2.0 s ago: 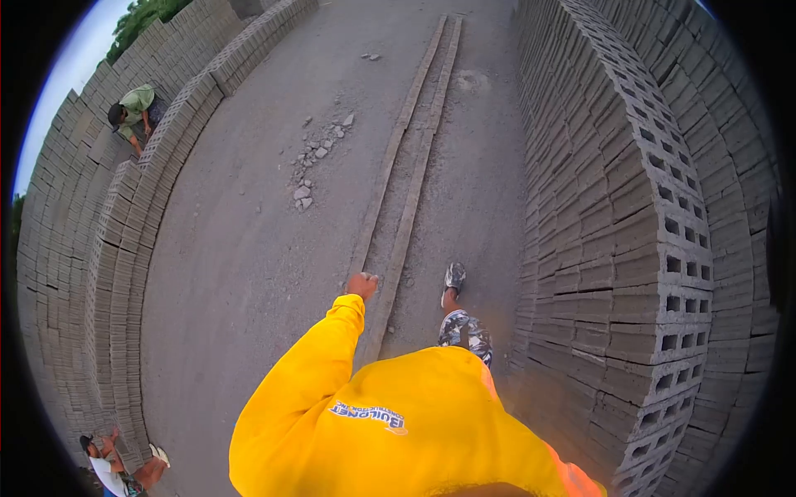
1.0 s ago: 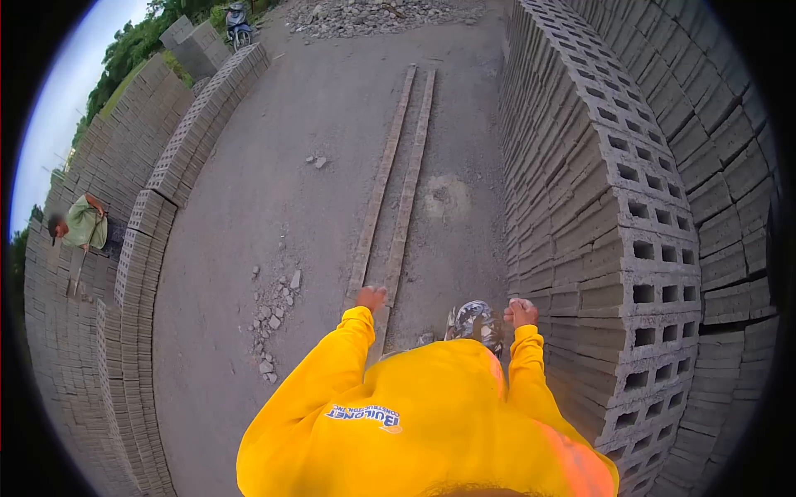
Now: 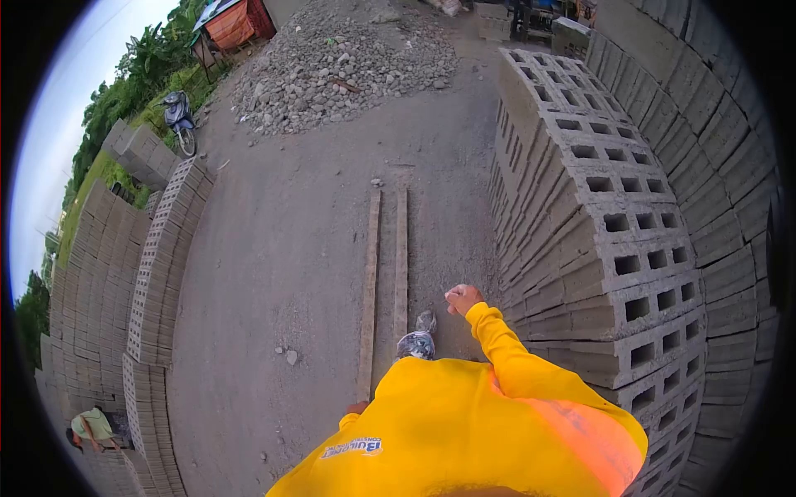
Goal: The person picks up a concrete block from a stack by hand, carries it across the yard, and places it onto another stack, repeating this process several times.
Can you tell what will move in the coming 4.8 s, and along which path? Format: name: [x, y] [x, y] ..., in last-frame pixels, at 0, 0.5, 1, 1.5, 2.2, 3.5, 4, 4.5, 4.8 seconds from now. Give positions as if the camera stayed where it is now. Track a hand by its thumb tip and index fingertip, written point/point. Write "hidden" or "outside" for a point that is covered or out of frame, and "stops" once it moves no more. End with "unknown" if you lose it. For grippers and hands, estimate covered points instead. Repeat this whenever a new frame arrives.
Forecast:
left hand: [372, 395]/[366, 395] [382, 149]/[383, 156] [381, 150]/[376, 154] [412, 63]/[411, 62] [482, 34]/[479, 38] [567, 23]/[566, 25] [575, 24]/[575, 26] [585, 20]/[585, 22] [586, 16]/[585, 18]
right hand: [449, 294]/[450, 295] [443, 143]/[445, 148] [437, 76]/[439, 80] [501, 72]/[501, 76] [529, 46]/[529, 49] [607, 47]/[608, 51] [614, 41]/[614, 44] [614, 40]/[613, 41] [613, 34]/[613, 36]

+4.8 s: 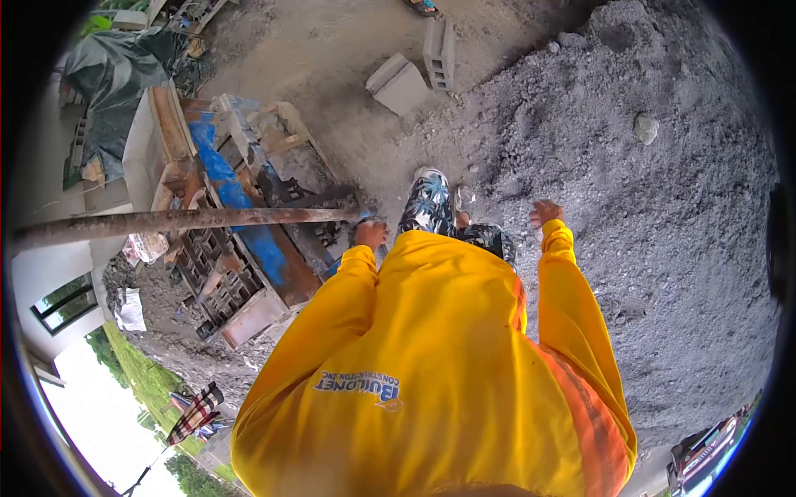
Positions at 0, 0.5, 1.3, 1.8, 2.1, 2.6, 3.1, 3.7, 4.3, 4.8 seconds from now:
gray hollow concrete block: [398, 84] [398, 84] [410, 88] [418, 90] [446, 92] [508, 191] [511, 358] [431, 444] [384, 446] [372, 462]
gray hollow concrete block: [439, 55] [439, 55] [432, 59] [474, 162] [483, 273] [420, 358] [370, 359] [345, 362] hidden hidden
left hand: [385, 222]/[387, 230] [420, 77]/[413, 72] [418, 79]/[415, 72] [407, 85]/[412, 76] [430, 97]/[439, 85] [490, 191]/[503, 181] [504, 370]/[515, 366] [425, 454]/[435, 453] [378, 455]/[382, 453] [362, 470]/[369, 469]
right hand: [536, 202]/[533, 203] [484, 129]/[479, 136] [460, 59]/[454, 66] [500, 164]/[493, 172] [495, 284]/[490, 299] [426, 391]/[424, 395] [375, 399]/[368, 395] [342, 402]/[336, 394] [323, 433]/[317, 425] [319, 451]/[315, 445]

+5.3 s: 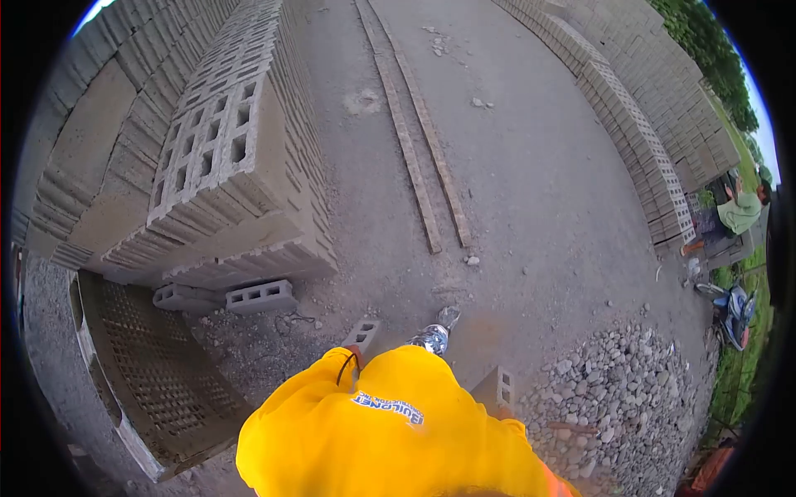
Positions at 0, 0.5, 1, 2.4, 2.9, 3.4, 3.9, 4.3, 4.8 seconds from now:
gray hollow concrete block: [361, 337] [434, 193] [460, 110] [396, 11] outside outside outside outside outside
gray hollow concrete block: [496, 391] [537, 211] [539, 110] outside outside outside outside outside outside
left hand: [365, 363]/[355, 352] [441, 216]/[428, 211] [469, 116]/[457, 121] [405, 9]/[399, 14] outside outside outside outside outside
right hand: [486, 411]/[501, 402] [544, 241]/[551, 238] [547, 132]/[551, 133] [447, 4]/[452, 7] outside outside outside outside outside

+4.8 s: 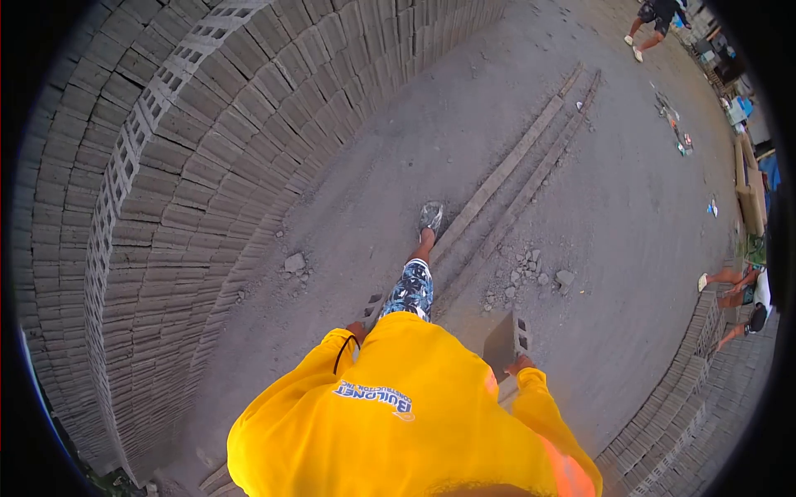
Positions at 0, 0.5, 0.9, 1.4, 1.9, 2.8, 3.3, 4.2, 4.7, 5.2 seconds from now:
gray hollow concrete block: [372, 312] [385, 148] [412, 75] [427, 50] [447, 23] [460, 1] outside outside outside outside
gray hollow concrete block: [507, 344] [528, 191] [516, 107] [513, 58] [506, 56] stops
left hand: [371, 335]/[359, 328] [388, 174]/[374, 173] [415, 89]/[397, 92] [439, 58]/[423, 67] [458, 25]/[442, 30] outside outside outside outside outside
right hand: [503, 368]/[519, 357] [532, 194]/[538, 186] [526, 106]/[527, 104] [520, 43]/[517, 44] [507, 41]/[507, 44] [460, 13]/[458, 17] outside outside stops

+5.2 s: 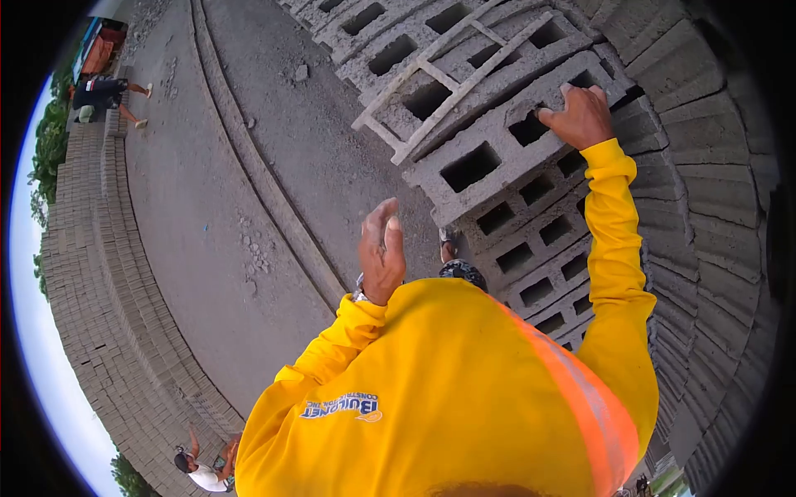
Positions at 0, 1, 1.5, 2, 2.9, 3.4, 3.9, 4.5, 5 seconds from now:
gray hollow concrete block: [431, 338] [431, 338] [431, 338] [431, 338] [431, 338] [426, 352] [431, 339] [334, 337] [332, 349]
left hand: [397, 226]/[394, 203] [416, 175]/[435, 168] [413, 176]/[425, 176] [326, 284]/[318, 284] [416, 343]/[414, 335] [446, 367]/[448, 358] [406, 359]/[424, 353] [301, 386]/[325, 381] [278, 404]/[295, 409]
right hand: [547, 107]/[568, 101] [556, 100]/[572, 103] [550, 101]/[573, 82] [438, 319]/[446, 321] [407, 403]/[407, 401] [327, 406]/[324, 404] [401, 397]/[398, 396] [356, 339]/[370, 332] [356, 355]/[373, 356]

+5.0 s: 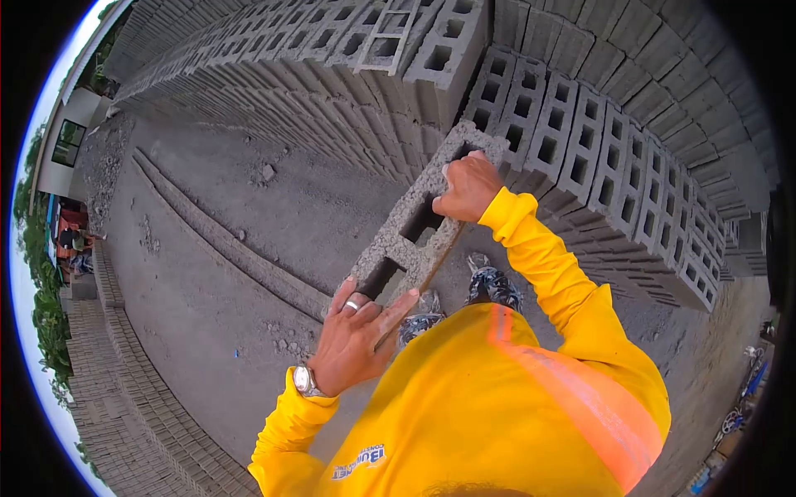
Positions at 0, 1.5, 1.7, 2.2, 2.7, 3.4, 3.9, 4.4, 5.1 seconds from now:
gray hollow concrete block: [420, 226] [495, 39] [492, 55] [490, 68] [491, 53] [491, 54] [491, 54] [491, 54] hidden
left hand: [391, 332]/[416, 293] [503, 91]/[511, 63] [509, 79]/[495, 49] [444, 131]/[452, 138] [453, 129]/[462, 121] [427, 193]/[420, 198] [374, 388]/[384, 392] [330, 224]/[333, 225] [259, 289]/[267, 292]
right hand: [445, 198]/[460, 192] [496, 35]/[500, 29] [494, 33]/[496, 22] [494, 36]/[495, 23] [493, 32]/[496, 24] [533, 12]/[529, 11] [498, 107]/[494, 118] [460, 168]/[459, 178] [248, 155]/[254, 157]

